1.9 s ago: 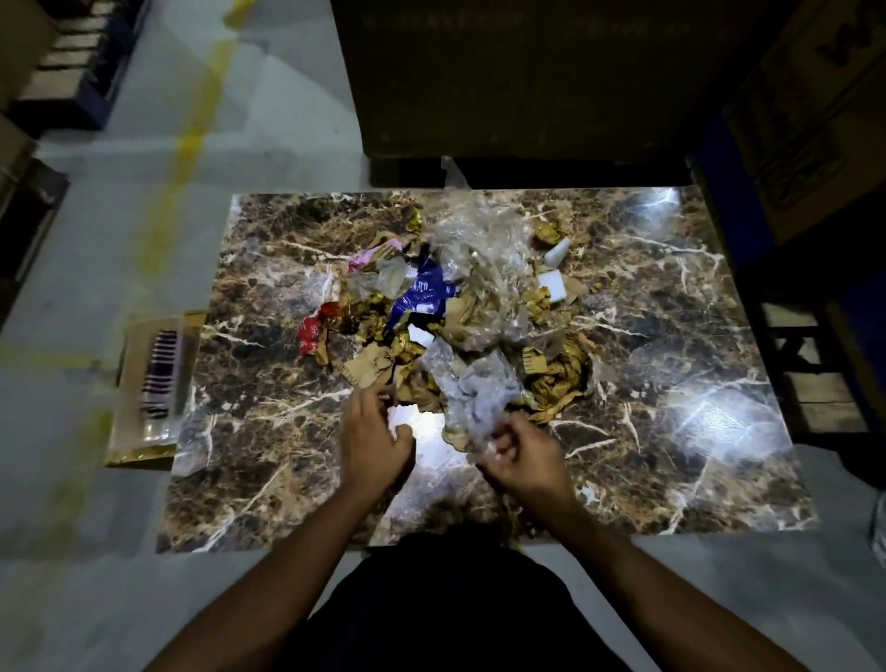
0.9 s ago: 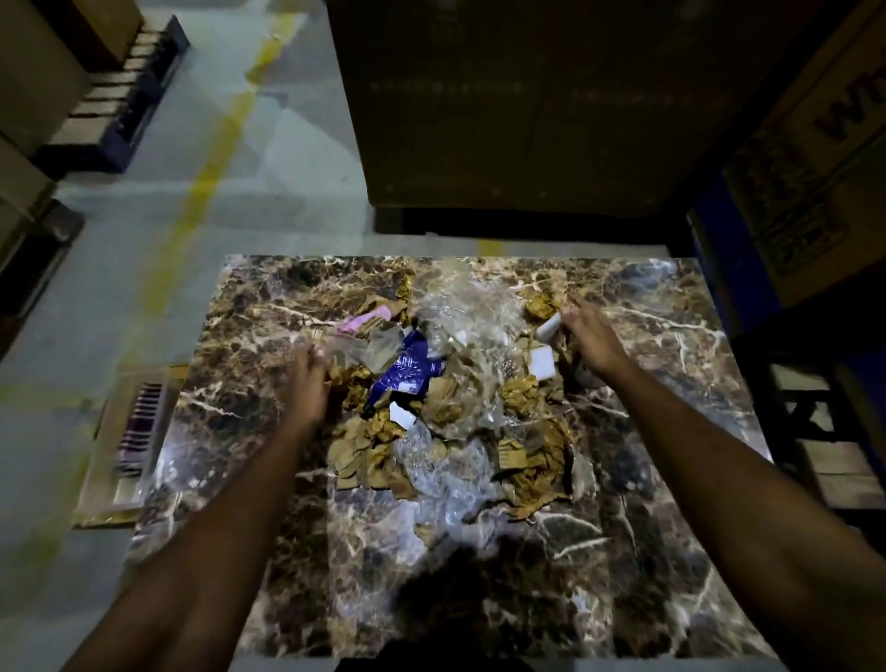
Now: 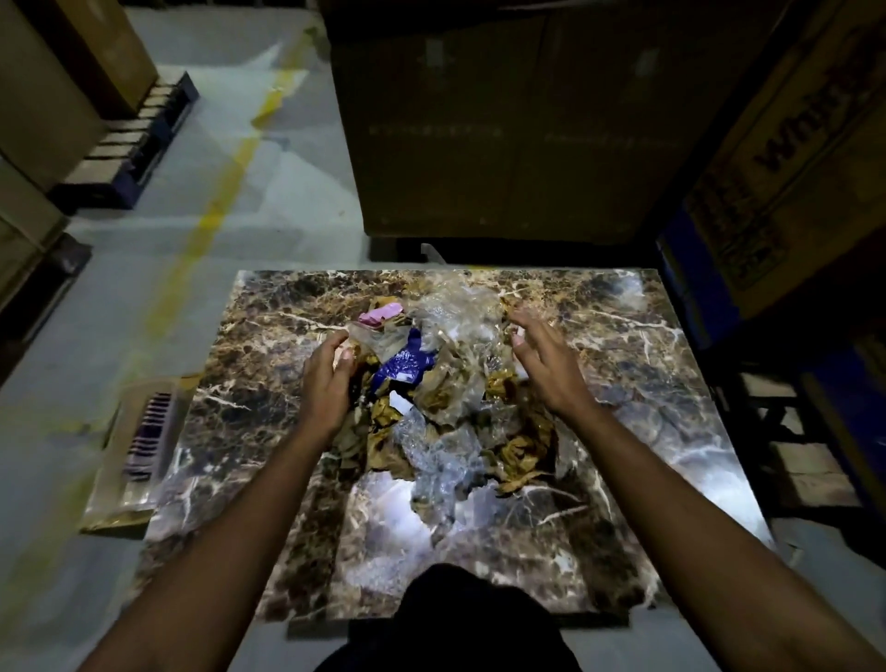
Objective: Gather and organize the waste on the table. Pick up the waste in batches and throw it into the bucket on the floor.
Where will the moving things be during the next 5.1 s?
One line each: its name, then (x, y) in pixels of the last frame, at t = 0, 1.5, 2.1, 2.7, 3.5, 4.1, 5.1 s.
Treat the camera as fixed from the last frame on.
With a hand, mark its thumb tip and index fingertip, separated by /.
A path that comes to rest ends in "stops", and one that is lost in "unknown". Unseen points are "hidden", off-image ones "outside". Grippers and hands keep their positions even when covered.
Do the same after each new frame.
left hand: (345, 349)/(346, 332) outside outside (738, 216)/(711, 205) (490, 196)/(468, 205) (420, 311)/(411, 327) (401, 343)/(404, 350)
right hand: (515, 335)/(509, 317) outside outside (761, 207)/(742, 194) (489, 170)/(466, 170) (400, 280)/(384, 291) (408, 333)/(389, 345)

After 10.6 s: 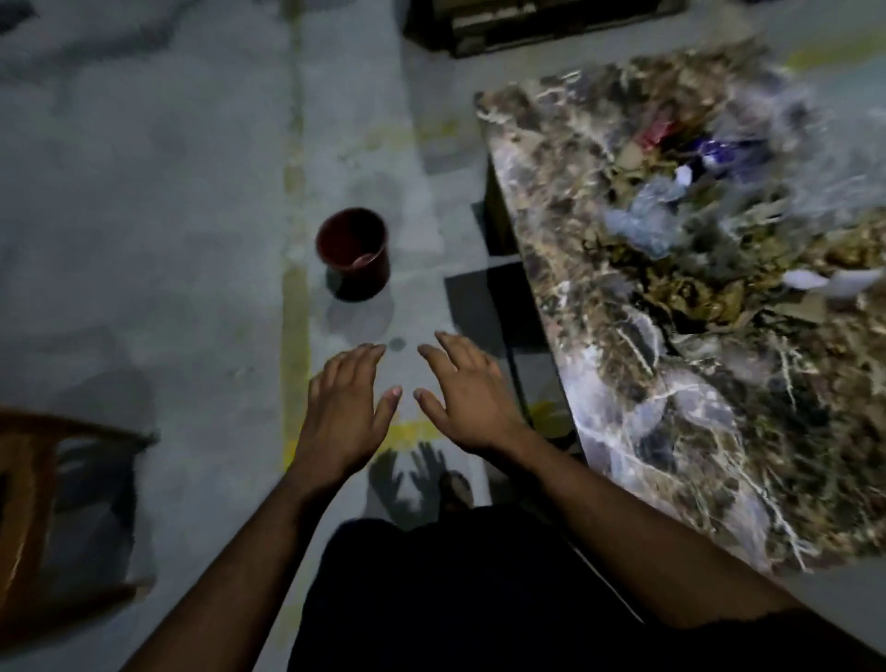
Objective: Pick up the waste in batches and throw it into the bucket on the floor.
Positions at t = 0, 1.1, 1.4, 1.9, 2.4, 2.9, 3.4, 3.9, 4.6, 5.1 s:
crumpled clear plastic wrap: (817, 187) (817, 187) (817, 187) (770, 217) (788, 174) (770, 147) (765, 137) (775, 161) (778, 165) (782, 154)
left hand: (396, 385)/(379, 346) (635, 154)/(664, 142) (811, 115)/(871, 87) (776, 205)/(832, 200) (789, 157)/(823, 145) (759, 125)/(813, 94) (746, 70)/(781, 116) (731, 104)/(701, 166) (757, 128)/(747, 149) (727, 119)/(725, 124)
right hand: (420, 387)/(427, 346) (699, 194)/(733, 181) (764, 211)/(831, 210) (756, 230)/(820, 254) (696, 173)/(809, 180) (762, 144)/(816, 129) (740, 90)/(791, 116) (776, 161)/(771, 133) (783, 129)/(760, 158) (726, 146)/(799, 185)

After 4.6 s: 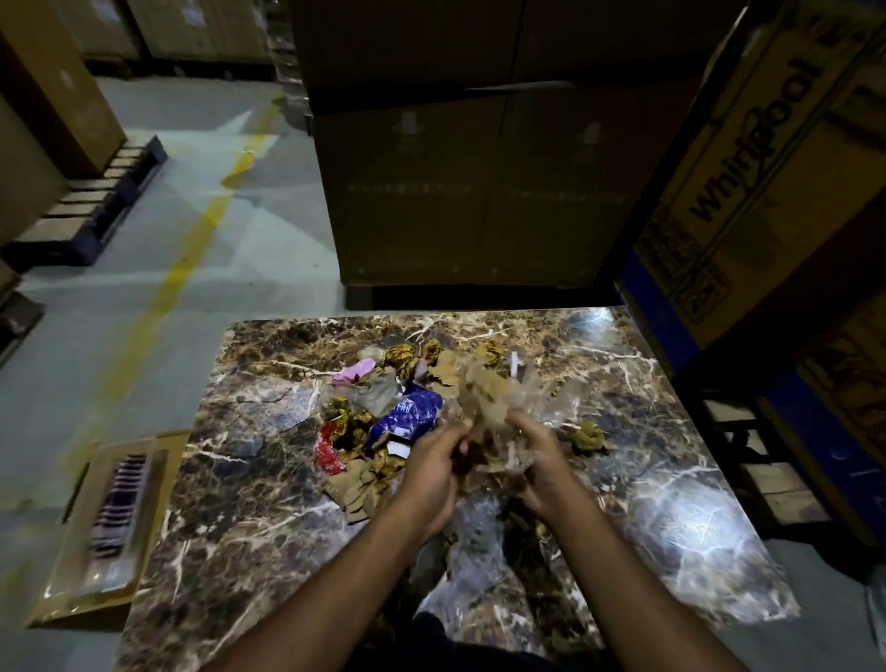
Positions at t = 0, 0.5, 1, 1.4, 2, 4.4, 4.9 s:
crumpled clear plastic wrap: (501, 416) (485, 407) (458, 408) (425, 403) (419, 385) (268, 596) outside
left hand: (469, 422)/(487, 436) (455, 442)/(464, 447) (460, 381)/(473, 359) (449, 406)/(437, 382) (373, 357)/(378, 369) unknown
right hand: (495, 413)/(477, 419) (464, 443)/(502, 400) (427, 423)/(430, 389) (445, 382)/(439, 348) (538, 406)/(530, 388) (277, 605)/(260, 545) outside

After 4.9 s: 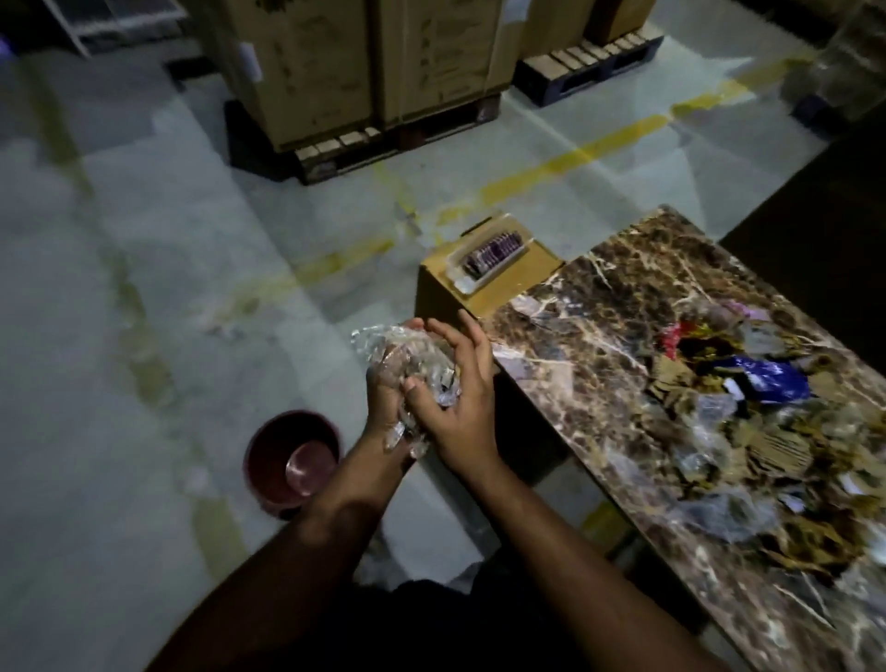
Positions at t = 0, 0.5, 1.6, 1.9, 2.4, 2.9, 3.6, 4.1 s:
crumpled clear plastic wrap: (413, 370) (262, 399) (278, 457) (284, 444) (301, 463) stops
right hand: (411, 377)/(426, 327) (242, 413)/(243, 371) (274, 452)/(268, 443) (283, 446)/(281, 433) (296, 455)/(290, 438) (373, 422)/(371, 386) (720, 526)/(764, 489) (861, 531)/outside

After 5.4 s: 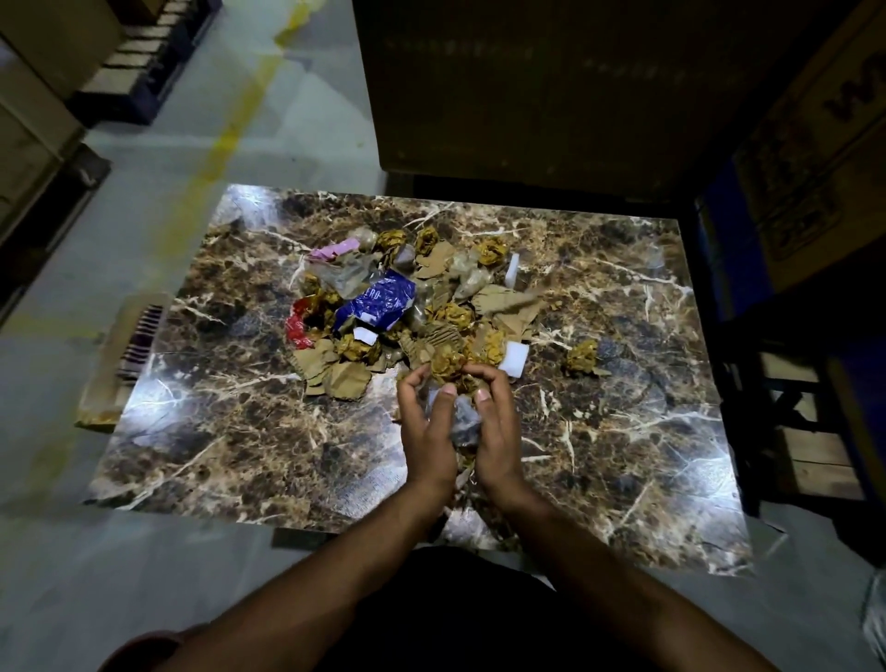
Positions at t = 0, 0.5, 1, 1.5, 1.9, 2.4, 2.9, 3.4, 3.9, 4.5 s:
bunch of bluish plastic and brown paper: (455, 395) (451, 381) (454, 365) (443, 355) (319, 384) outside outside outside outside outside
left hand: (447, 385)/(434, 365) (449, 365)/(435, 354) (450, 344)/(436, 328) (431, 337)/(434, 329) (286, 368)/(297, 353) outside outside outside outside outside
right hand: (477, 383)/(465, 365) (476, 366)/(461, 349) (465, 348)/(462, 316) (449, 334)/(444, 322) (308, 365)/(308, 320) outside outside outside outside outside

